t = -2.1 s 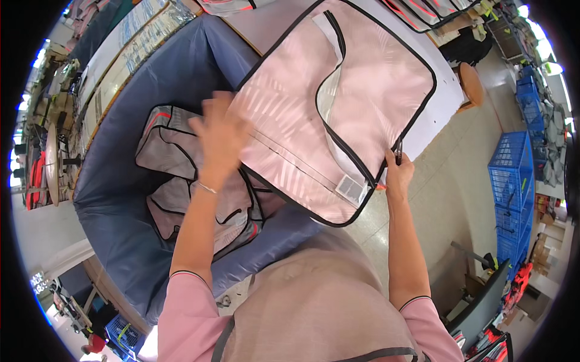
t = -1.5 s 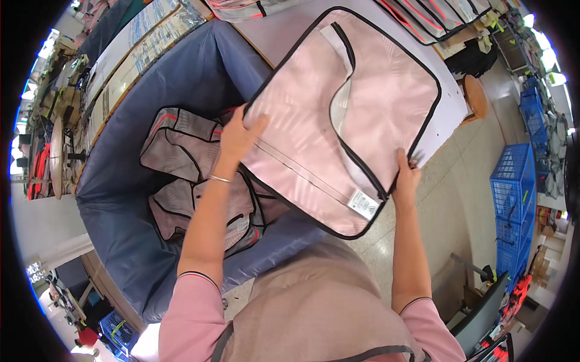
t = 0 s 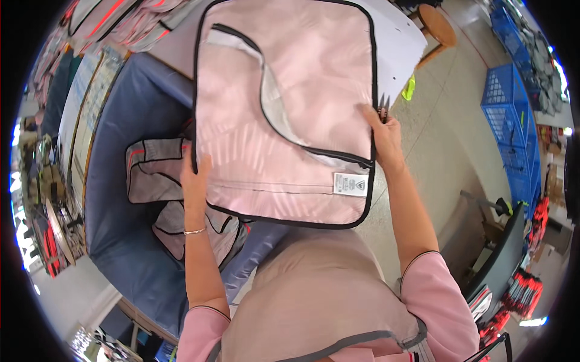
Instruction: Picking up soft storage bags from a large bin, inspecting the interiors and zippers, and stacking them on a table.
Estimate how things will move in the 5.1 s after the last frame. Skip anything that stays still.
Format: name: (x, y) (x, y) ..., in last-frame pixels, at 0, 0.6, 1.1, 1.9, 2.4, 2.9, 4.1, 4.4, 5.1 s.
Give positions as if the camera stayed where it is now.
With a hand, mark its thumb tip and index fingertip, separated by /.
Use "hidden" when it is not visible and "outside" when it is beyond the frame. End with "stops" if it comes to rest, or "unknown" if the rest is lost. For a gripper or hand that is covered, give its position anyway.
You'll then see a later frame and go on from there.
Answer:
pink zippered storage bag with black trim: (285, 113) (332, 163) (411, 255) (479, 330) (480, 325) (476, 319) (486, 313) stops
black thread snips with orange ribbon: (383, 110) (365, 194) (398, 273) (445, 346) (453, 346) (446, 340) (458, 312) (450, 302) (308, 199)
left hand: (206, 154)/(192, 142) (233, 186)/(225, 178) (335, 239)/(312, 221) (490, 304)/(489, 301) (498, 306)/(501, 299) (490, 300)/(486, 295) (381, 299)/(382, 294) (319, 310)/(319, 304) (221, 304)/(219, 299)
right hand: (365, 108)/(361, 112) (353, 197)/(352, 193) (397, 273)/(399, 265) (450, 341)/(447, 342) (458, 339)/(455, 339) (450, 333)/(446, 335) (460, 308)/(457, 308) (444, 299)/(443, 300) (305, 200)/(306, 196)

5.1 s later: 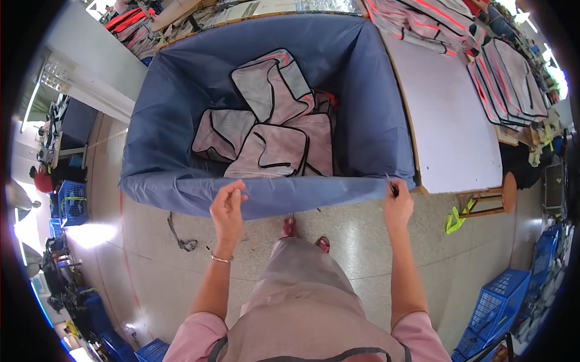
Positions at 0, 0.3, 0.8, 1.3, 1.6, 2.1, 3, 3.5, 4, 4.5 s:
pink zippered storage bag with black trim: (273, 88) (273, 88) (273, 88) (275, 91) (266, 97) (259, 138) (494, 26) (428, 147) (429, 154) (430, 146)
black thread snips with orange ribbon: (392, 187) (370, 173) (381, 199) (380, 204) (379, 202) (379, 186) (443, 203) (462, 249) (419, 165) (445, 167)
left hand: (236, 189)/(240, 183) (251, 132)/(253, 130) (264, 66)/(261, 67) (268, 68)/(269, 73) (257, 95)/(260, 100) (243, 163)/(245, 170) unknown
right hand: (390, 186)/(392, 184) (373, 173)/(375, 167) (383, 194)/(384, 191) (384, 198)/(385, 197) (382, 199)/(382, 194) (382, 186)/(382, 180) (443, 191)/(443, 193) (464, 241)/(459, 243) (418, 165)/(427, 165) (439, 163)/(443, 162)

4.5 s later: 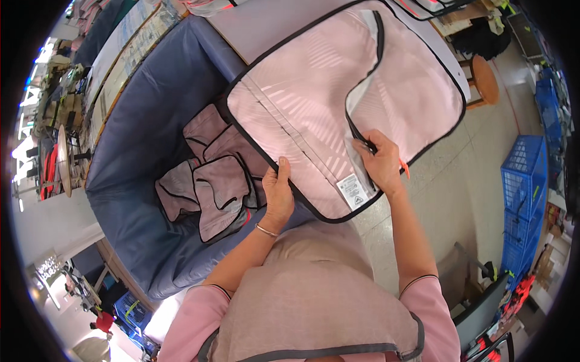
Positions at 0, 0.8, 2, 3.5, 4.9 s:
pink zippered storage bag with black trim: (344, 109) (345, 105) (353, 108) (341, 140) (346, 142)
black thread snips with orange ribbon: (367, 145) (345, 194) (363, 190) (295, 179) (293, 182)
left hand: (282, 158)/(292, 161) (255, 97)/(236, 94) (277, 132)/(273, 137) (270, 184)/(279, 175) (277, 191)/(287, 184)
right hand: (357, 144)/(362, 139) (344, 192)/(341, 181) (350, 188)/(352, 190) (294, 187)/(304, 174) (298, 190)/(305, 183)

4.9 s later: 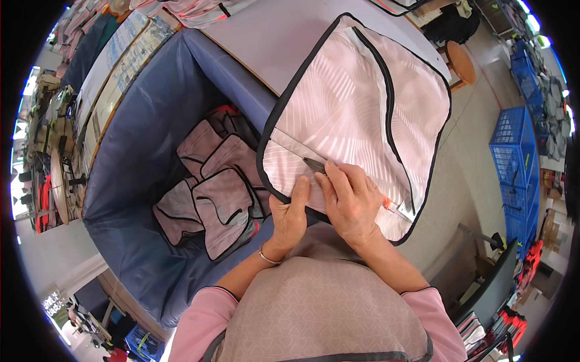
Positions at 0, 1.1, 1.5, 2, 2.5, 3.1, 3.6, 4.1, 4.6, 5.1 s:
black thread snips with orange ribbon: (318, 167) (329, 156) (309, 153) (310, 157) (304, 153) (320, 149) (327, 141) (340, 130) (351, 148) (357, 145)
left hand: (304, 178)/(312, 171) (284, 162)/(294, 163) (284, 160)/(296, 160) (287, 160)/(294, 155) (285, 161)/(295, 160) (284, 157)/(293, 160) (310, 164)/(285, 157) (310, 167)/(312, 156) (315, 152)/(328, 140) (322, 152)/(334, 139)
right hand: (323, 175)/(331, 166) (323, 161)/(332, 148) (315, 163)/(320, 149) (315, 163)/(321, 152) (310, 160)/(315, 151) (313, 153)/(318, 144) (317, 147)/(329, 132) (337, 140)/(340, 131) (354, 161)/(364, 144) (361, 156)/(372, 142)

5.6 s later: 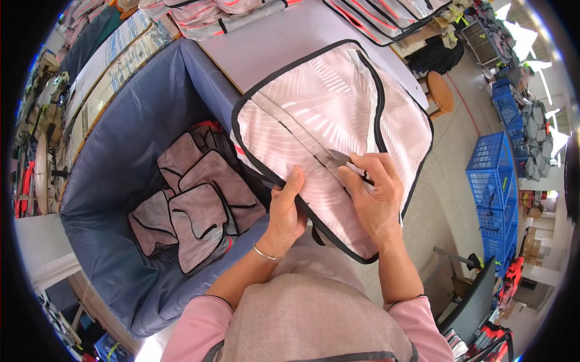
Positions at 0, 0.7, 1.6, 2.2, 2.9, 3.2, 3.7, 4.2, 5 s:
pink zippered storage bag with black trim: (335, 141) (326, 134) (330, 124) (333, 121) (330, 118) (329, 118) (328, 121) (326, 127) (331, 127)
black thread snips with orange ribbon: (347, 163) (347, 146) (349, 163) (356, 165) (366, 161) (352, 160) (345, 145) (303, 149) (356, 191)
left hand: (297, 169)/(309, 158) (271, 157)/(283, 154) (322, 156)/(320, 151) (329, 156)/(329, 155) (323, 153)/(323, 154) (318, 153)/(320, 156) (313, 163)/(314, 165) (292, 168)/(291, 168) (327, 188)/(322, 183)
right hand: (342, 172)/(353, 162) (335, 143)/(337, 147) (348, 173)/(362, 160) (352, 171)/(366, 165) (358, 166)/(374, 161) (352, 168)/(365, 159) (331, 156)/(350, 139) (305, 144)/(315, 130) (350, 198)/(361, 184)

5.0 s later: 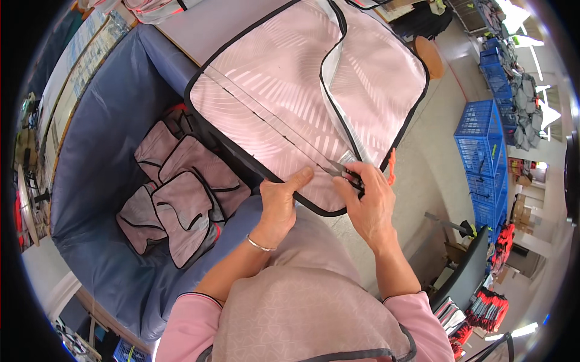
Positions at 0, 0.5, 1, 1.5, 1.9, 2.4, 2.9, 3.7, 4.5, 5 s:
pink zippered storage bag with black trim: (310, 100) (309, 97) (307, 101) (307, 99) (307, 101) (313, 91) (308, 87) (312, 91) (328, 111) (344, 209)
black thread snips with orange ribbon: (344, 174) (339, 168) (339, 167) (350, 167) (334, 167) (409, 147) (376, 128) (411, 113) (473, 226) (400, 242)
left hand: (310, 171)/(304, 165) (316, 168)/(307, 156) (317, 169)/(311, 161) (315, 169)/(309, 160) (312, 166)/(306, 159) (240, 150)/(201, 137) (276, 99)/(274, 77) (202, 108)/(206, 116) (188, 101)/(200, 105) (268, 159)/(270, 151)
right hand: (337, 182)/(349, 166) (340, 179)/(352, 171) (339, 179)/(349, 169) (344, 175)/(355, 170) (340, 175)/(348, 169) (397, 139)/(400, 139) (363, 126)/(364, 128) (393, 100)/(391, 104) (471, 204)/(463, 201) (394, 240)/(391, 242)

